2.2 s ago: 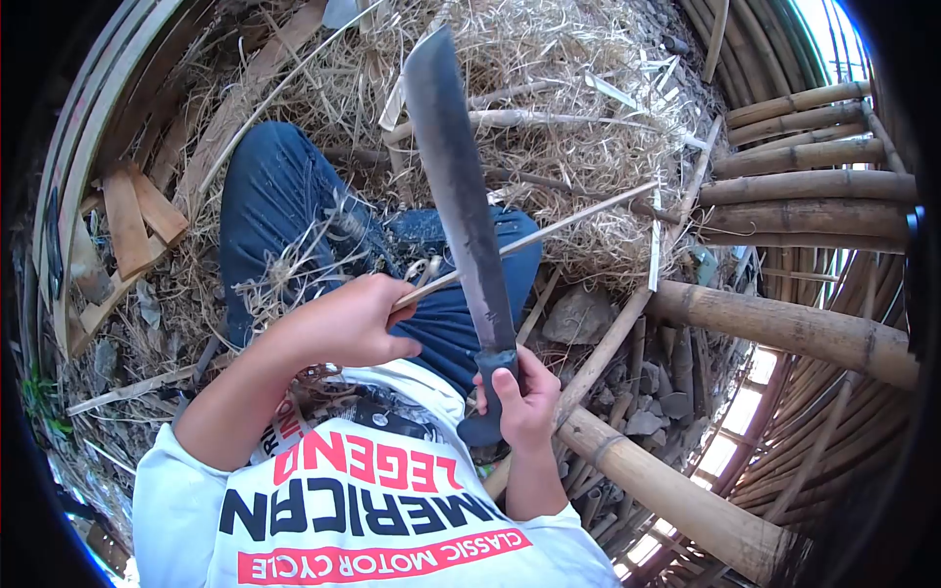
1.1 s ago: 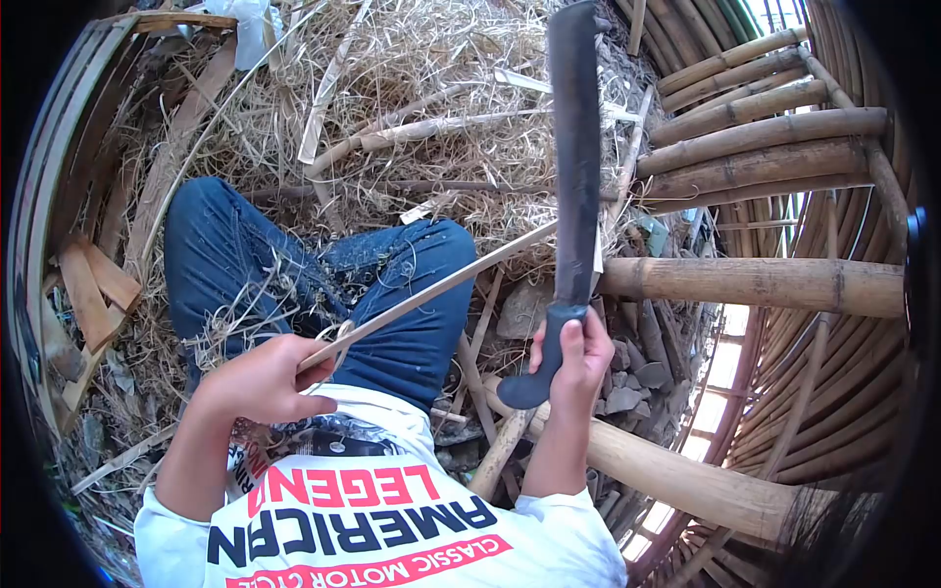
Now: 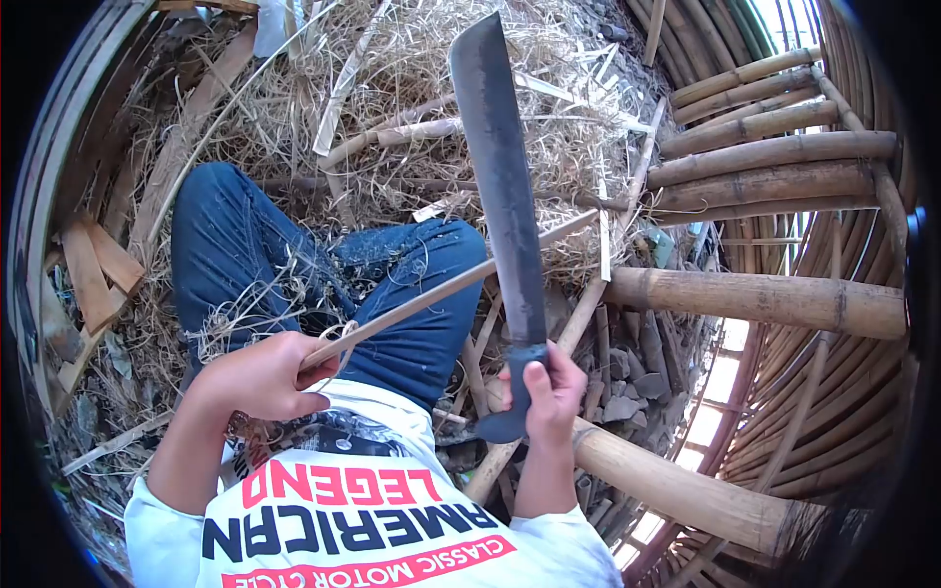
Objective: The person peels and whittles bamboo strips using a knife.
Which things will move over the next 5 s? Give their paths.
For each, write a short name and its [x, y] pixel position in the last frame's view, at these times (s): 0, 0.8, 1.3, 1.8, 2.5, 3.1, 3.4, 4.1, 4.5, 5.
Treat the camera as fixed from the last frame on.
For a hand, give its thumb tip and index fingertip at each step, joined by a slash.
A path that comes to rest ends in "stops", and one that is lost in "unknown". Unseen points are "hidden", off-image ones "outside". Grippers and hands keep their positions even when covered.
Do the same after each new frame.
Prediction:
machete with dark handle: [513, 235] [536, 230] [517, 245] [470, 247] [418, 265] [420, 267] [494, 257] [557, 236] [563, 243] [489, 257]
flat bamboo strip: [445, 290] [470, 286] [466, 280] [451, 281] [446, 259] [440, 261] [445, 274] [401, 289] [394, 274] [383, 251]
left hand: [329, 415]/[320, 381] [347, 401]/[342, 371] [348, 392]/[342, 360] [348, 382]/[345, 351] [350, 364]/[347, 334] [340, 366]/[338, 338] [335, 380]/[336, 352] [293, 410]/[291, 374] [280, 410]/[279, 378] [287, 393]/[287, 358]
right hand: [535, 358]/[518, 351] [534, 368]/[518, 348] [537, 362]/[521, 352] [492, 372]/[486, 349] [450, 368]/[442, 361] [438, 365]/[427, 345] [497, 341]/[477, 337] [553, 331]/[532, 321] [543, 334]/[526, 322] [500, 345]/[484, 325]

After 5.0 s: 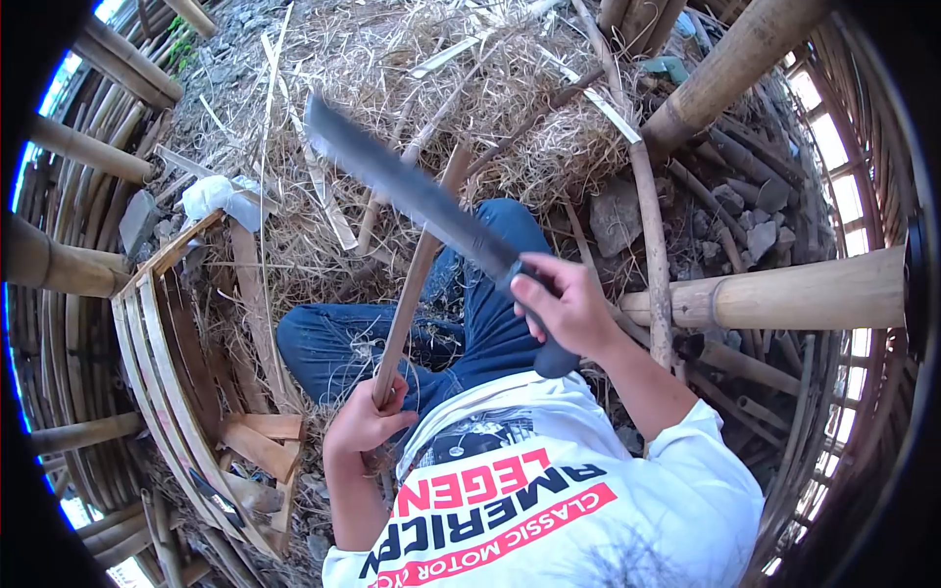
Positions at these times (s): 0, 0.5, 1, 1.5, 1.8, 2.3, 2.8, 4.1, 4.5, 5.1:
machete with dark handle: [456, 228] [416, 268] [363, 305] [403, 314] [423, 284] [506, 156] [449, 212] [447, 254] [445, 255] [453, 252]
flat bamboo strip: [415, 279] [417, 277] [354, 252] [438, 250] [454, 238] [475, 248] [414, 219] [375, 253] [363, 266] [374, 252]
left hand: [417, 422]/[402, 398] [418, 419]/[401, 396] [393, 374]/[367, 376] [446, 363]/[419, 368] [452, 355]/[432, 356] [453, 383]/[433, 383] [417, 352]/[395, 358] [390, 329]/[383, 319] [395, 326]/[394, 330] [391, 330]/[385, 325]
right hand: [516, 282]/[505, 275] [497, 313]/[498, 287] [456, 368]/[458, 338] [492, 302]/[486, 275] [520, 272]/[521, 254] [572, 203]/[580, 188] [511, 267]/[520, 254] [501, 266]/[503, 259] stops

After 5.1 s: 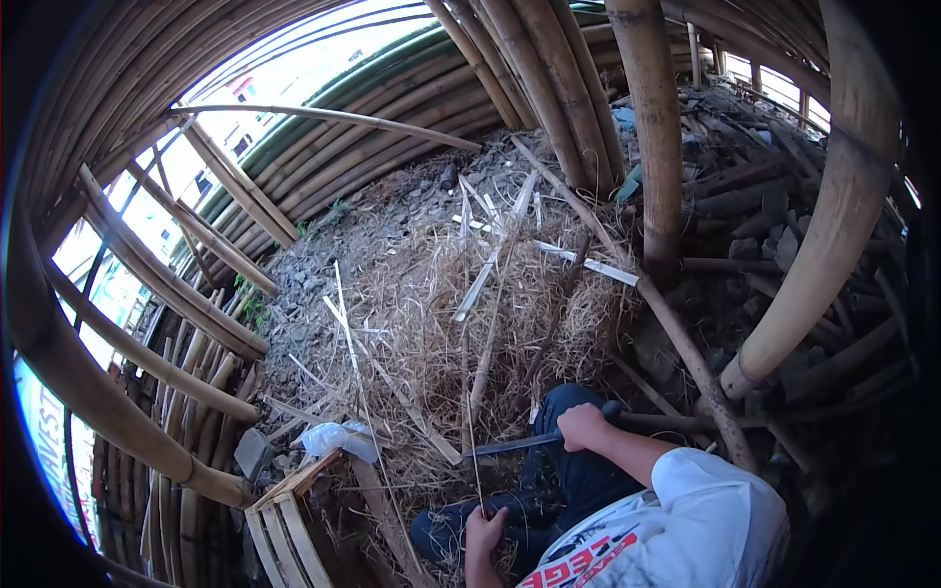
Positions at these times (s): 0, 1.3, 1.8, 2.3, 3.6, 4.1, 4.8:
machete with dark handle: [532, 441] [498, 395] [484, 472] [520, 374] [542, 372] [498, 470] [500, 472]
flat bamboo strip: [475, 459] [486, 449] [500, 450] [495, 460] [510, 463] [507, 459] [502, 467]
left hand: [504, 510]/[498, 508] [507, 503]/[504, 512] [516, 514]/[511, 519] [512, 521]/[509, 529] [519, 528]/[512, 534] [520, 520]/[518, 523] [519, 526]/[515, 527]
right hand: [574, 440]/[574, 432] [551, 441]/[558, 433] [545, 449]/[545, 440] [564, 396]/[569, 388] [589, 390]/[593, 384] [561, 460]/[562, 451] [555, 457]/[551, 445]

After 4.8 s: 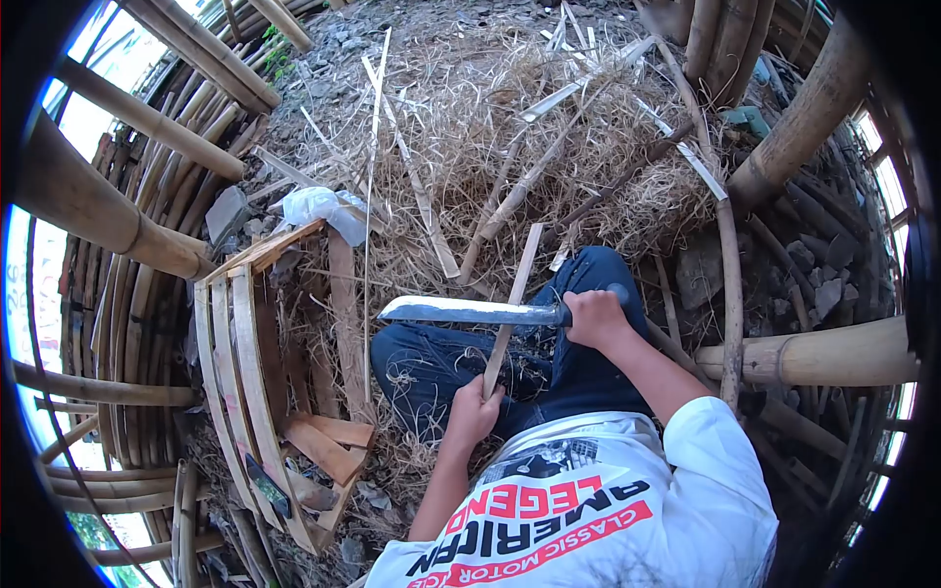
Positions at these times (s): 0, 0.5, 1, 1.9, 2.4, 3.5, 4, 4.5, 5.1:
machete with dark handle: [504, 313] [518, 279] [577, 212] [495, 324] [512, 274] [505, 346] [504, 301] [517, 266] [522, 254]
flat bamboo strip: [512, 309] [512, 321] [519, 317] [499, 310] [504, 321] [501, 309] [492, 312] [495, 314] [499, 319]
right hand: [571, 325]/[574, 309] [584, 299]/[588, 288] [611, 276]/[618, 269] [564, 327]/[565, 315] [575, 293]/[578, 284] [573, 344]/[577, 332] [572, 312]/[575, 301] [577, 284]/[581, 276] [577, 277]/[583, 268]

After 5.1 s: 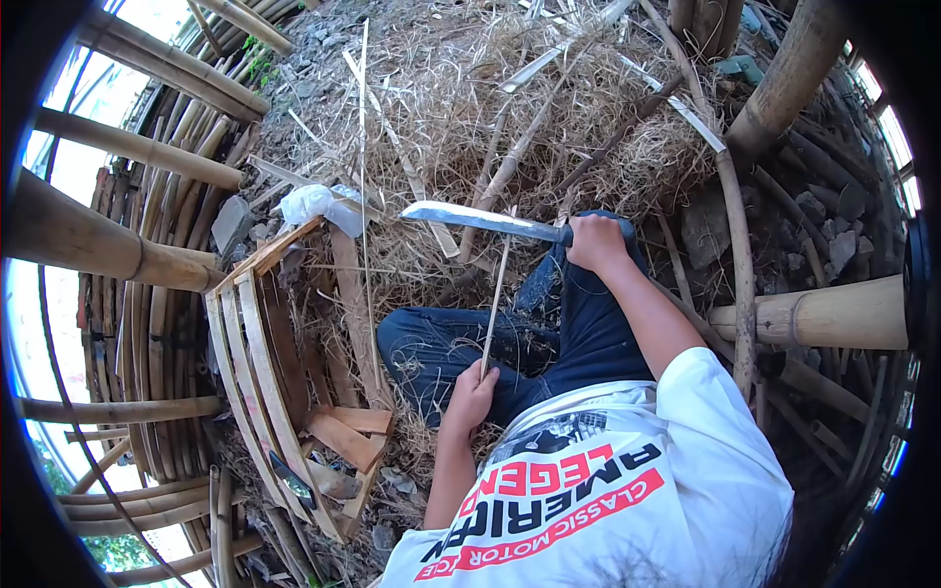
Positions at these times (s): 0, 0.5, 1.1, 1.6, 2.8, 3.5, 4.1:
machete with dark handle: [516, 226] [521, 219] [530, 195] [501, 326] [496, 286] [502, 242] [525, 195]
left hand: [497, 369]/[494, 375] [498, 372]/[494, 379] [491, 362]/[489, 377] [510, 370]/[495, 381] [506, 385]/[487, 386] [506, 400]/[488, 398] [507, 385]/[488, 388]
right hand: [575, 244]/[580, 235] [574, 239]/[579, 230] [581, 231]/[587, 224] [569, 322]/[570, 309] [564, 288]/[564, 274] [564, 251]/[564, 241] [578, 224]/[582, 218]

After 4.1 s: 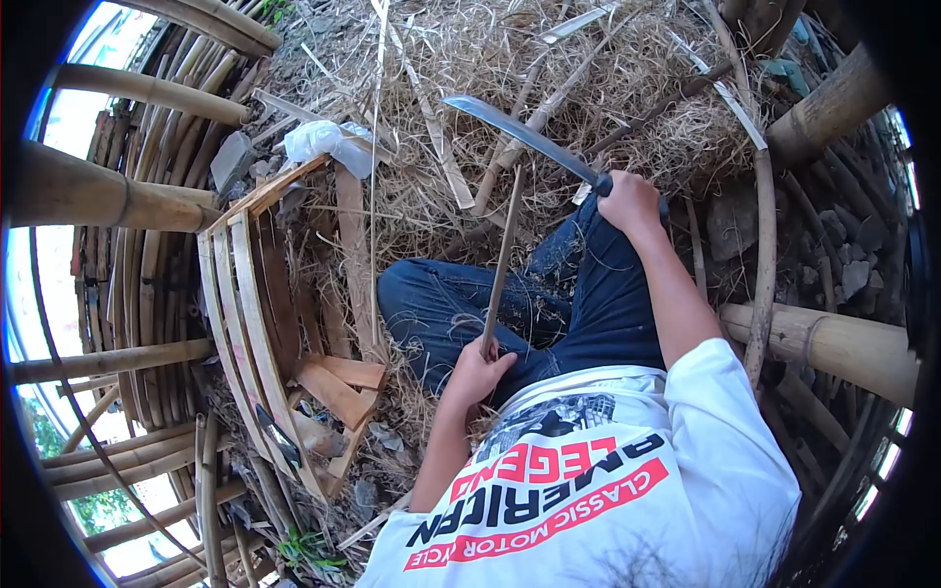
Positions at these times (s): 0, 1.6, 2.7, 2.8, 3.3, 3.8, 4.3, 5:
machete with dark handle: [556, 153] [507, 287] [500, 260] [496, 260] [487, 251] [483, 203] [486, 198] [501, 128]
flat bamboo strip: [503, 263] [487, 258] [475, 268] [471, 270] [482, 267] [487, 275] [489, 273] [476, 279]
left hand: [515, 356]/[494, 357] [507, 355]/[489, 350] [505, 357]/[486, 352] [505, 351]/[486, 349] [508, 356]/[489, 352] [508, 367]/[489, 361] [508, 370]/[491, 363] [505, 381]/[486, 372]
right hand: [609, 194]/[613, 188] [582, 282]/[582, 269] [571, 259]/[570, 247] [567, 264]/[565, 252] [553, 253]/[552, 241] [547, 224]/[549, 211] [548, 212]/[548, 202] [551, 169]/[558, 165]

